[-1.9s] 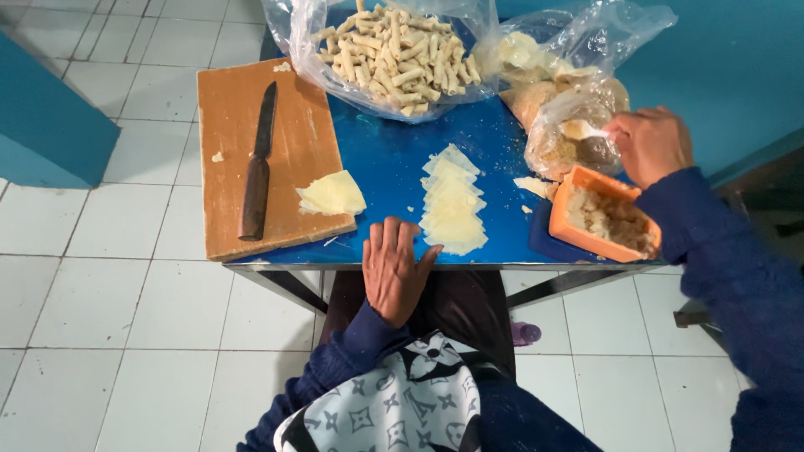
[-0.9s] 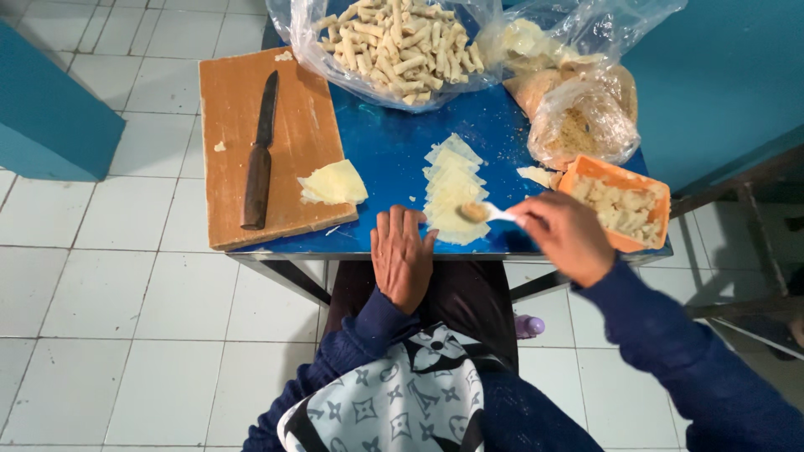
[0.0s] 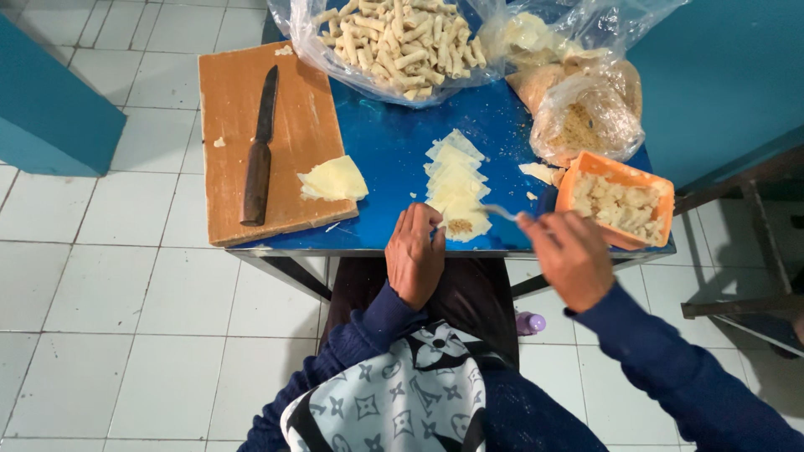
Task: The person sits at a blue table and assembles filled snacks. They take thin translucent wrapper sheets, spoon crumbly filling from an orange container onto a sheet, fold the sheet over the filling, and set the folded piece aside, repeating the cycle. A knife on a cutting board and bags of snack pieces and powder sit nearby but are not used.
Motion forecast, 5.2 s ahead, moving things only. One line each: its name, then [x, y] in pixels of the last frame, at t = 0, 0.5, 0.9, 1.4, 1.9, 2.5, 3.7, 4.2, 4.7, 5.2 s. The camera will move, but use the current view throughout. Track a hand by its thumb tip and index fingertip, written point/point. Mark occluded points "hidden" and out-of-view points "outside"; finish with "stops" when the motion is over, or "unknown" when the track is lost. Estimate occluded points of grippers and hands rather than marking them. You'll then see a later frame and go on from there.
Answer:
white plastic spoon: [492, 210] [597, 137] [597, 137] [597, 137] [597, 137] [597, 137] [597, 137] [597, 137] [594, 134] [592, 133]
thin translucent wrapper sheet: [461, 223] [461, 223] [458, 224] [459, 228] [461, 222] [460, 221] [463, 205] [463, 194] hidden hidden
left hand: [440, 230]/[434, 221] [435, 227]/[435, 212] [441, 227]/[440, 214] [459, 244]/[455, 213] [456, 214]/[454, 209] [456, 218]/[453, 214] [460, 236]/[459, 211] [472, 255]/[471, 217] [475, 253]/[475, 215] [443, 221]/[432, 205]
right hand: [538, 234]/[526, 217] [522, 200]/[523, 194] [490, 232]/[493, 222] [479, 234]/[473, 224] [474, 219]/[467, 210] [469, 222]/[471, 214] [482, 211]/[465, 188] [470, 202]/[457, 159] [526, 14]/outside [594, 142]/[600, 136]

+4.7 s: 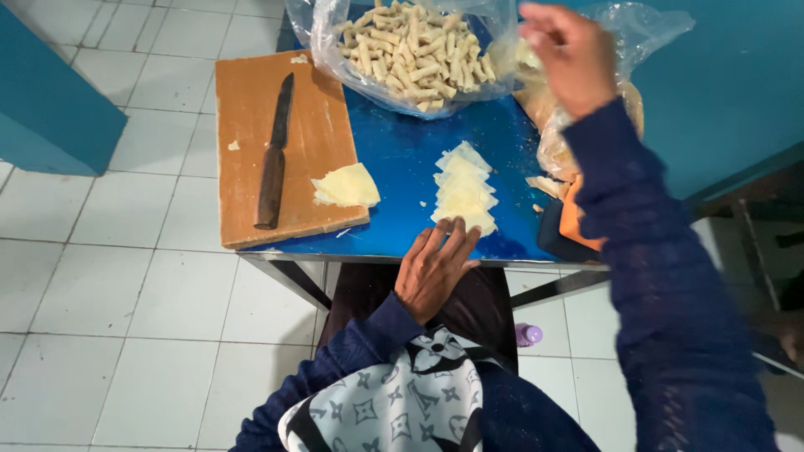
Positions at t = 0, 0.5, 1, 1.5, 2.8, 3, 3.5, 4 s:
white plastic spoon: [595, 151] [592, 149] [584, 155] [552, 172] [514, 201] [606, 147] stops
left hand: [476, 263]/[477, 225] [446, 231]/[435, 214] [442, 229]/[434, 222] [437, 224]/[431, 218] [446, 222]/[445, 207] [450, 221]/[450, 207] [454, 232]/[450, 210] [458, 242]/[452, 212]
right hand: [531, 33]/[526, 8] [592, 159]/[598, 153] [600, 160]/[598, 155] [582, 187]/[572, 180] [549, 224]/[542, 209] [624, 164]/[625, 159] [487, 229]/[494, 220] [479, 234]/[475, 223]

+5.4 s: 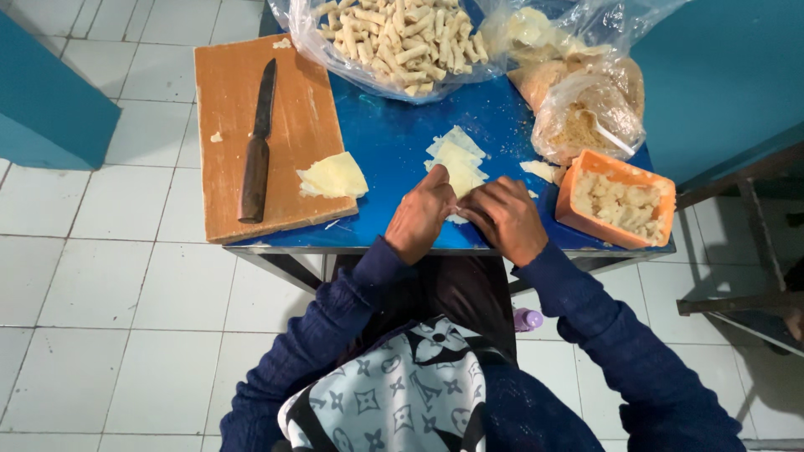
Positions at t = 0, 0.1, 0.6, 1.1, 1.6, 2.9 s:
thin translucent wrapper sheet: [456, 206] [454, 202] [455, 198] [458, 190] [457, 179] hidden
left hand: [454, 209]/[451, 203] [454, 207]/[451, 199] [451, 204]/[450, 194] [447, 221]/[448, 199] [463, 244]/[464, 206] [440, 209]/[425, 197]
right hand: [460, 213]/[466, 204] [460, 208]/[465, 200] [462, 204]/[465, 195] [467, 198]/[453, 171] [464, 185]/[446, 150] [623, 125]/[621, 127]

